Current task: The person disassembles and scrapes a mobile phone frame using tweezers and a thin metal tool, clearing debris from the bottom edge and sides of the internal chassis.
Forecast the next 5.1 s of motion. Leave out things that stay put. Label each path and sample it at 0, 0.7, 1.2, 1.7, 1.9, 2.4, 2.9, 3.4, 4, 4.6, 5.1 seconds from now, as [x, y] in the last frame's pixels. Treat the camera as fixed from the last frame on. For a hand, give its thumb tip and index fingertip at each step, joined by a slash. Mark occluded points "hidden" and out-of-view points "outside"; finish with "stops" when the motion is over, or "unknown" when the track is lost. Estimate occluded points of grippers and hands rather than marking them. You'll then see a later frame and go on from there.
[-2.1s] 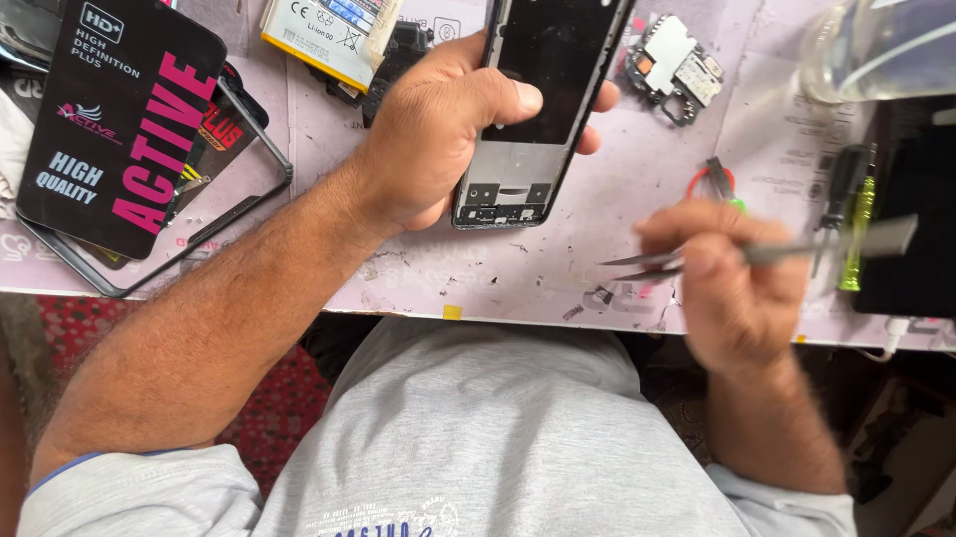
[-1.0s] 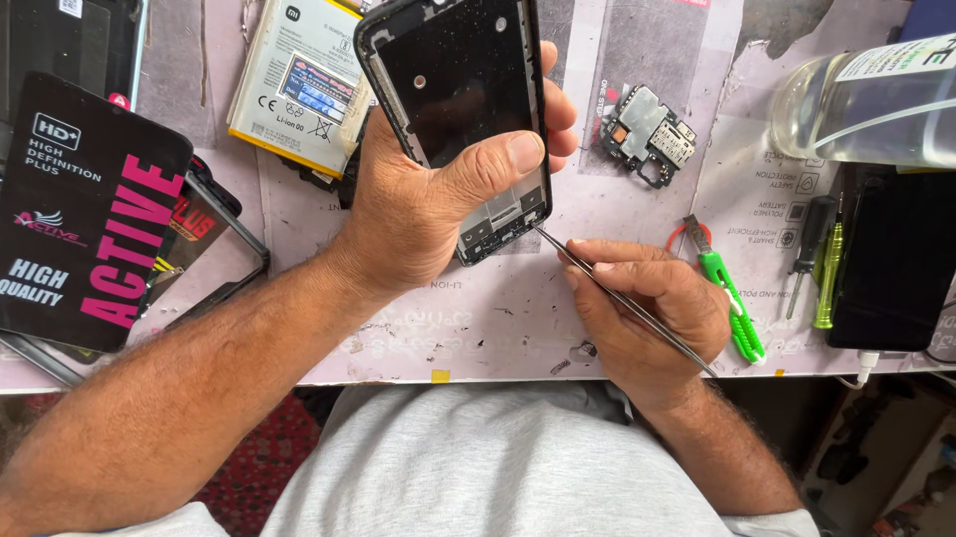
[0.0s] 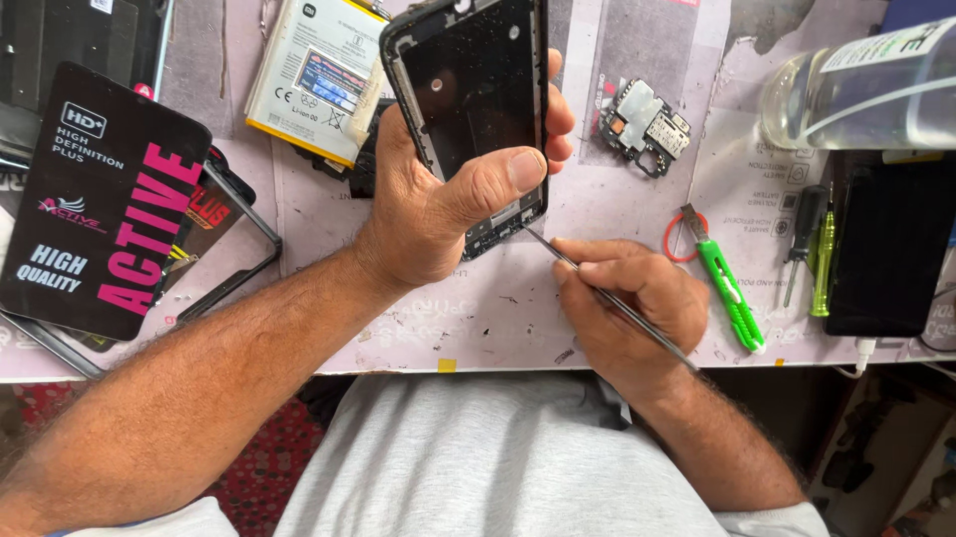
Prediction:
metal tweezers: [611, 298] [623, 292] [611, 304] [624, 289] [623, 291] [617, 285] [593, 294] [567, 299] [587, 294] [560, 320] [568, 313]
left hand: [534, 160]/[540, 80] [530, 169]/[536, 80] [533, 170]/[538, 81] [536, 167]/[542, 88] [536, 168]/[540, 87] [537, 174]/[542, 88] [539, 173]/[547, 87] [542, 174]/[546, 89] [543, 168]/[547, 89] [539, 145]/[542, 78] [533, 139]/[538, 80]
right hand: [564, 267]/[597, 273] [573, 252]/[606, 261] [563, 262]/[593, 273] [572, 251]/[601, 260] [570, 247]/[597, 258] [565, 248]/[591, 263] [544, 262]/[578, 274] [523, 268]/[556, 279] [536, 257]/[566, 269] [512, 284]/[547, 299] [518, 274]/[552, 287]

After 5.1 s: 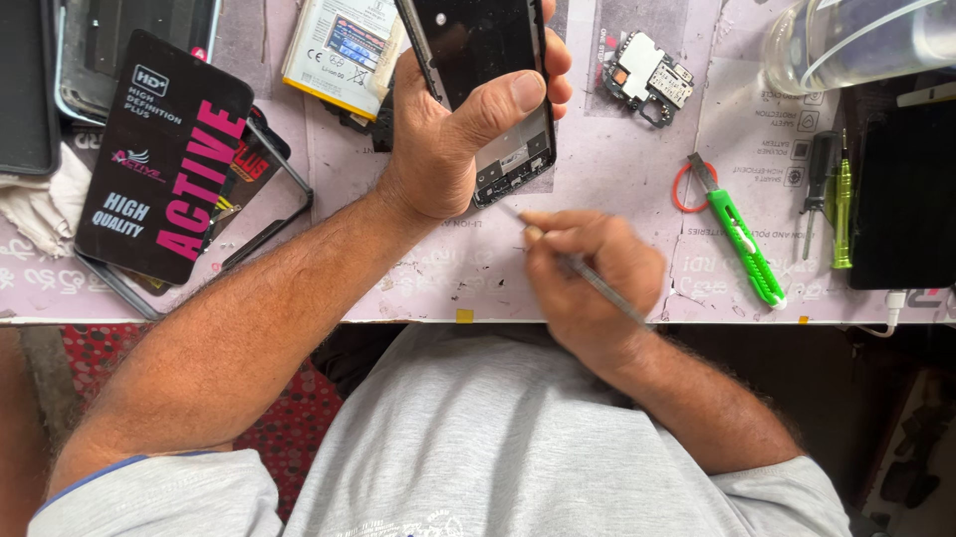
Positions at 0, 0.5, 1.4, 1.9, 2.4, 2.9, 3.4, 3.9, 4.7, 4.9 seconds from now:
metal tweezers: [577, 264] [585, 259] [571, 262] [604, 242] [631, 228] [647, 215] [621, 236] [602, 240] [656, 225] [646, 218]
left hand: [532, 87]/[537, 39] [534, 84]/[539, 42] [537, 86]/[545, 39] [539, 85]/[549, 21] [540, 86]/[552, 15] [542, 90]/[557, 21] [540, 84]/[550, 13] [544, 85]/[552, 17] stops
right hand: [530, 230]/[561, 239] [540, 226]/[569, 232] [527, 234]/[556, 240] [561, 213]/[592, 222] [581, 192]/[608, 201] [599, 180]/[627, 189] [573, 201]/[597, 212] [560, 210]/[592, 220] [598, 210]/[632, 196] [593, 207]/[622, 190]

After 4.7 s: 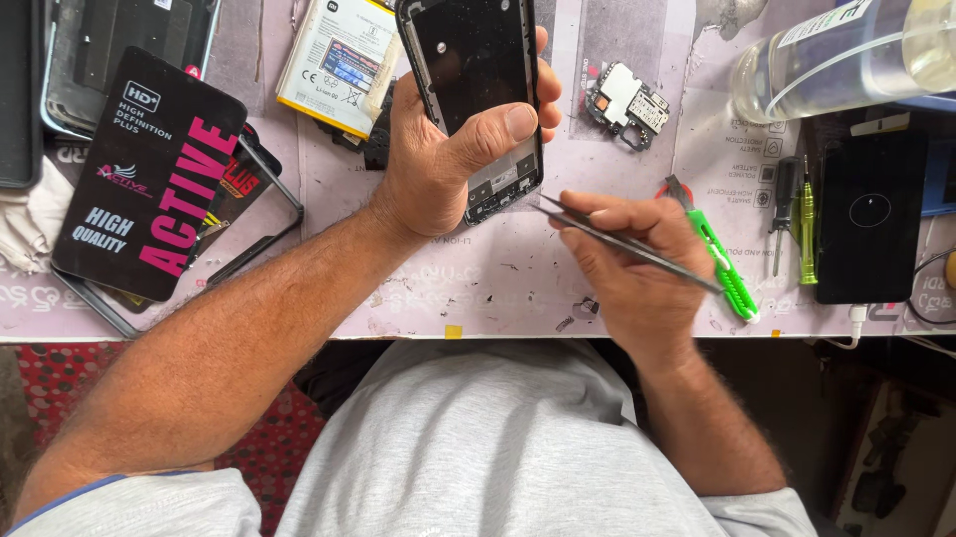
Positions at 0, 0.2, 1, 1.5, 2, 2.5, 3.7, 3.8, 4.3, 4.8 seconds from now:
metal tweezers: [627, 245] [618, 238] [622, 277] [622, 246] [620, 235] [609, 242] [635, 234] [625, 234] [641, 238] [628, 239]
left hand: [524, 119]/[532, 56] [525, 117]/[533, 55] [531, 123]/[538, 60] [534, 124]/[542, 62] [541, 124]/[544, 60] [541, 127]/[545, 61] [534, 118]/[548, 42] [535, 120]/[547, 42] [532, 116]/[545, 41] [528, 117]/[538, 45]
right hand: [573, 231]/[604, 217] [568, 229]/[594, 212] [598, 260]/[600, 246] [573, 235]/[595, 219] [562, 225]/[578, 207] [555, 215]/[570, 213] [573, 220]/[598, 210] [565, 220]/[590, 210] [587, 225]/[610, 215] [657, 219]/[652, 198]

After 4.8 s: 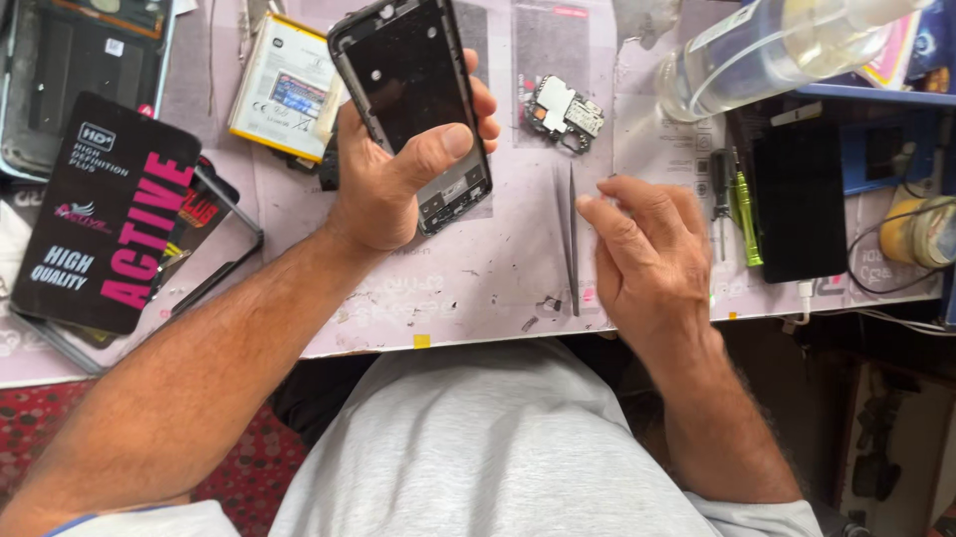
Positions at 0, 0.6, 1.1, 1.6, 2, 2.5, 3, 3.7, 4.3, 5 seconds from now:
black phone frame: [414, 107] [422, 115] [425, 115] [425, 114] [413, 106] [422, 101] [402, 113] [416, 143] [454, 73] [403, 93]
metal tweezers: [571, 239] [571, 239] [571, 239] [571, 239] [571, 239] [553, 260] [533, 280] [530, 278] [565, 249] [518, 251]
left hand: [463, 134]/[466, 71] [471, 140]/[474, 79] [474, 137]/[476, 72] [473, 137]/[478, 74] [462, 133]/[465, 66] [476, 162]/[477, 71] [435, 120]/[451, 69] [458, 186]/[454, 95] [496, 112]/[505, 37] [445, 96]/[460, 67]
right hand: [594, 218]/[586, 198] [470, 207]/[480, 204] [481, 218]/[491, 213] [564, 239]/[570, 226] [507, 242]/[519, 229] [571, 274]/[554, 251] [508, 276]/[495, 253] [484, 264]/[489, 248] [517, 229]/[532, 209] [484, 231]/[501, 232]

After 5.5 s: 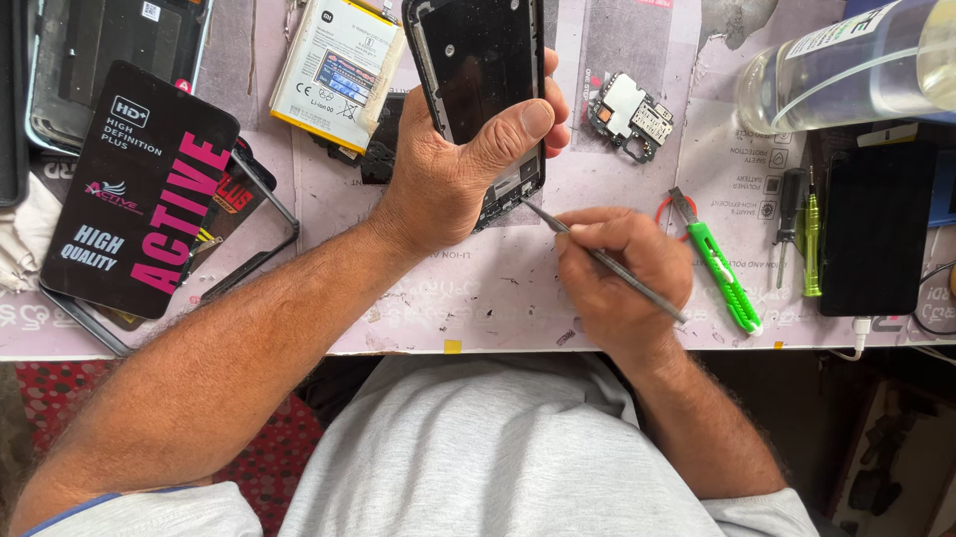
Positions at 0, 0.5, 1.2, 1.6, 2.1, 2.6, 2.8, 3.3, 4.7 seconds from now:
metal tweezers: [605, 261] [579, 286] [582, 283] [580, 279] [598, 262] [588, 280] [592, 263] [576, 283] [585, 227]
left hand: [540, 114]/[551, 70] [543, 117]/[551, 81] [542, 120]/[544, 84] [545, 124]/[545, 81] [553, 144]/[549, 82] [549, 142]/[545, 83] [548, 145]/[544, 86] [550, 144]/[545, 88] [546, 134]/[550, 82]
right hand: [563, 238]/[582, 241] [540, 254]/[563, 257] [545, 249]/[567, 256] [549, 246]/[570, 250] [561, 231]/[580, 237] [544, 248]/[564, 249] [555, 235]/[572, 240] [545, 253]/[563, 256] [548, 230]/[550, 204]

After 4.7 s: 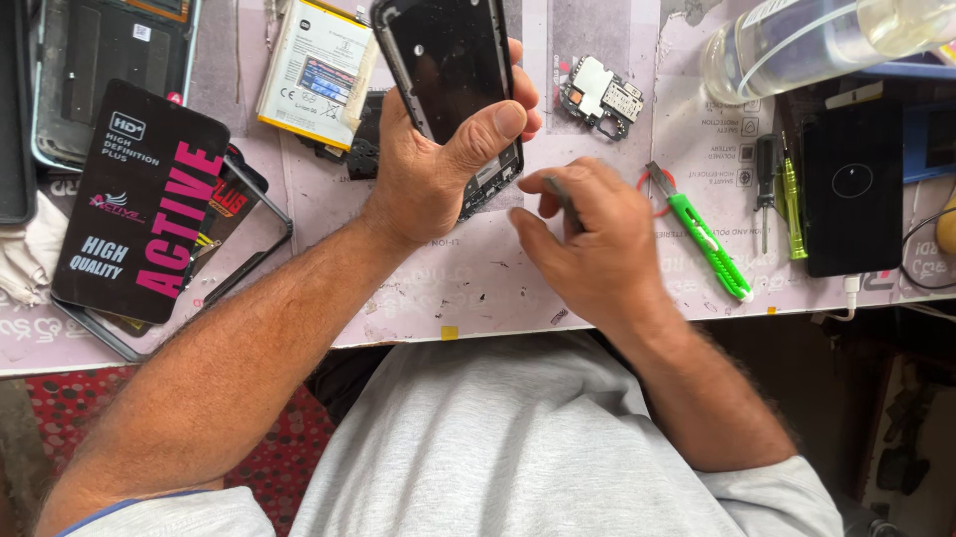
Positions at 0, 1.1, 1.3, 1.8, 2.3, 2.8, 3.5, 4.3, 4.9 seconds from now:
metal tweezers: [565, 206] [580, 230] [587, 228] [606, 224] [580, 243] [599, 237] [603, 217] stops
left hand: [513, 115]/[514, 68] [503, 120]/[516, 70] [498, 121]/[510, 74] [498, 109]/[509, 64] [493, 106]/[503, 61] [497, 104]/[506, 60] [503, 106]/[509, 59] stops
right hand: [530, 213]/[530, 187] [566, 220]/[590, 230] [539, 195]/[568, 191] [584, 223]/[589, 208] [545, 234]/[569, 225] [553, 225]/[563, 212] [548, 207]/[575, 204] [550, 204]/[576, 204] [553, 196]/[577, 198]

